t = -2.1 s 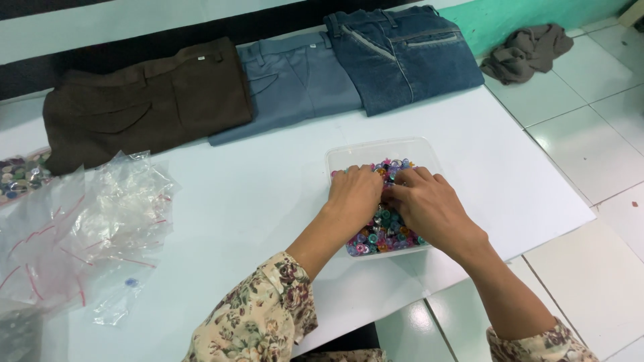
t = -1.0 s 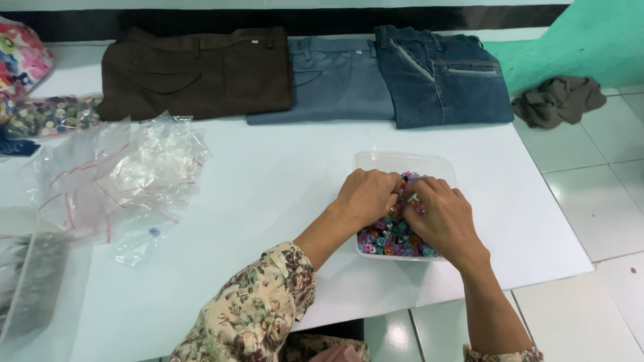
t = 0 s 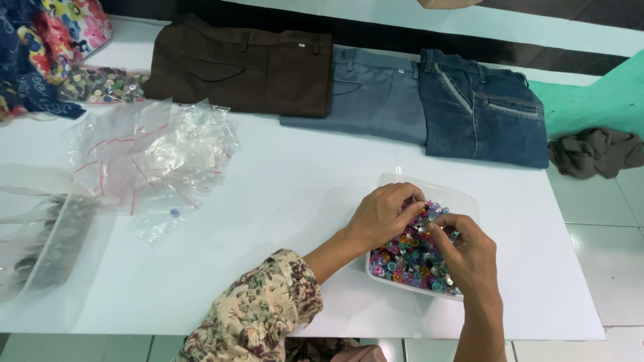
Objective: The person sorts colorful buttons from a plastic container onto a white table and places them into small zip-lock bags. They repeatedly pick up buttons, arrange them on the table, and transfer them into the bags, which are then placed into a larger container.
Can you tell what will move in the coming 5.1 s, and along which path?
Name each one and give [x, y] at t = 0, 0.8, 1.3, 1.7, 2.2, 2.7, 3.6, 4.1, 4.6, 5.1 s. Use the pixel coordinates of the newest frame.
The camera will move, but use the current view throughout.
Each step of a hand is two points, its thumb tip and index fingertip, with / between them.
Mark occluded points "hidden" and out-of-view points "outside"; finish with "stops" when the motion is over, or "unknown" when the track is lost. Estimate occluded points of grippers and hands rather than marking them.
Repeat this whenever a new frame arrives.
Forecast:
round metallic button: hidden hidden hidden hidden hidden hidden [302, 225] [281, 239] stops
round metallic button: hidden hidden hidden hidden hidden hidden [341, 241] [293, 239] [288, 233] [288, 233]
left hand: [422, 205]/[419, 203] [279, 231]/[276, 229] [279, 224]/[278, 218] [393, 230]/[402, 226] [397, 218]/[401, 222] [412, 209]/[415, 210] [293, 219]/[299, 220] [277, 236]/[276, 231] [375, 222]/[376, 218] [392, 219]/[395, 222]
right hand: [431, 228]/[432, 226] [303, 225]/[305, 226] [303, 231]/[308, 210] [429, 262]/[425, 249] [417, 249]/[417, 241] [422, 239]/[419, 229] [346, 240]/[342, 230] [299, 235]/[297, 230] [418, 233]/[419, 225] [423, 246]/[419, 239]

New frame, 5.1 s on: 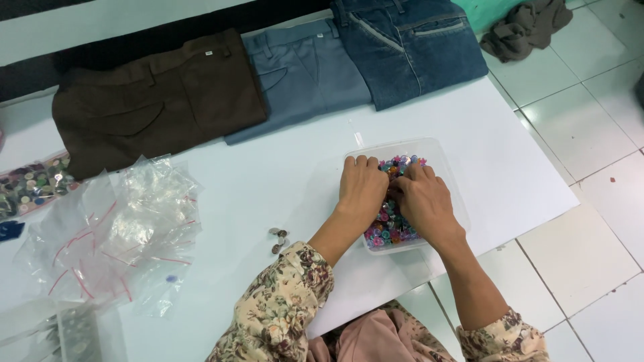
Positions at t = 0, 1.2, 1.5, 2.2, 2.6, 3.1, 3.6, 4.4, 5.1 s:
round metallic button: hidden [278, 248] [281, 263] stops
left hand: [368, 184]/[371, 187] [267, 249]/[274, 244] [271, 267]/[272, 262] [334, 241]/[337, 231] [377, 211]/[380, 205] [380, 215]/[384, 200] [372, 208]/[373, 204] [269, 283]/[268, 282] [273, 280]/[268, 272]
right hand: [404, 194]/[398, 189] [298, 262]/[297, 254] [286, 259]/[286, 252] [374, 211]/[371, 201] [397, 209]/[393, 200] [387, 212]/[383, 206] [387, 208]/[384, 198] [301, 279]/[295, 275] [293, 276]/[284, 273]

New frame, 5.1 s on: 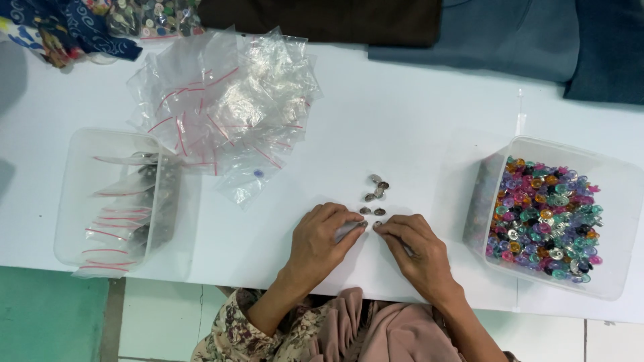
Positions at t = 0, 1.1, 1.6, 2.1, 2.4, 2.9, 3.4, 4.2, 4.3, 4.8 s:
round metallic button: hidden hidden hidden hidden hidden hidden [574, 231] [398, 168] [385, 170] [376, 174]
round metallic button: hidden hidden hidden hidden hidden hidden hidden [448, 228] [408, 209] [388, 179]
left hand: [361, 229]/[359, 219] [518, 245]/[526, 249] [511, 229]/[515, 234] [536, 231]/[529, 232] [553, 229]/[552, 227] [583, 227]/[594, 218] [567, 222]/[594, 208] [388, 165]/[402, 151] [379, 168]/[389, 151] [373, 171]/[383, 160]
right hand: [385, 236]/[377, 229] [597, 255]/[591, 240] [583, 239]/[577, 228] [561, 233]/[564, 224] [556, 237]/[556, 229] [601, 232]/[607, 226] [589, 217]/[594, 204] [457, 240]/[455, 230] [413, 218]/[414, 212] [394, 181]/[395, 173]

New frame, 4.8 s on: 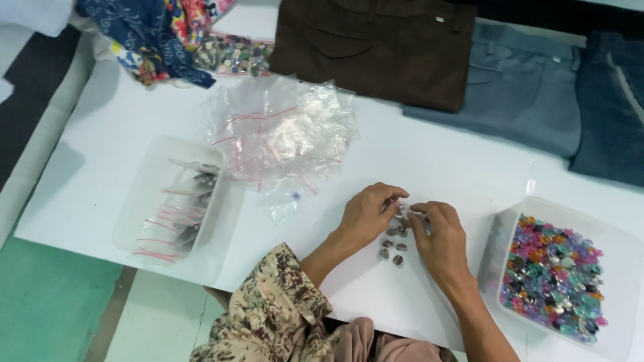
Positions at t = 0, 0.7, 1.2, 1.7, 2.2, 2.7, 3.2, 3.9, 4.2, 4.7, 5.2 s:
round metallic button: [399, 206] hidden hidden hidden [394, 213] hidden hidden hidden hidden hidden [409, 194]
round metallic button: [409, 212] hidden hidden hidden hidden hidden hidden [405, 205] [405, 202] [405, 194] [375, 200]
small clear zip-lock bag: hidden hidden [307, 152] [350, 180] [398, 181] [393, 191] [383, 198] [382, 185] [382, 188] [385, 194] [386, 196]
left hand: [396, 204]/[406, 195] [303, 171]/[313, 163] [304, 165]/[312, 157] [339, 176]/[349, 166] [391, 184]/[393, 179] [394, 194]/[391, 192] [395, 219]/[402, 179] [398, 207]/[390, 165] [400, 211]/[393, 169] [405, 215]/[400, 173] [404, 217]/[400, 175]
right hand: [413, 215]/[415, 208] [314, 140]/[315, 130] [308, 132]/[306, 132] [364, 210]/[352, 206] [411, 194]/[412, 179] [398, 197]/[401, 192] [397, 209]/[394, 210] [399, 213]/[403, 199] [397, 214]/[391, 210] [410, 198]/[407, 187] [414, 196]/[409, 186]

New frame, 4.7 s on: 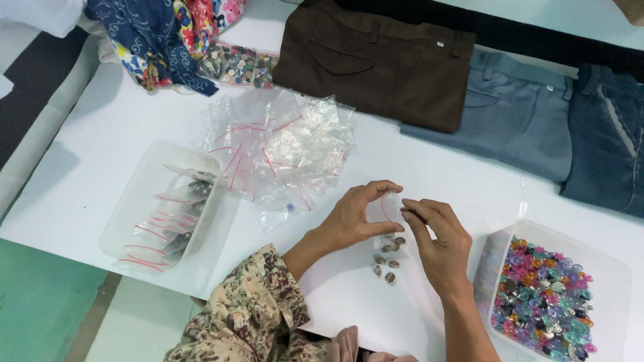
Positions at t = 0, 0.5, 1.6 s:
round metallic button: [404, 209] [374, 213] [371, 210]

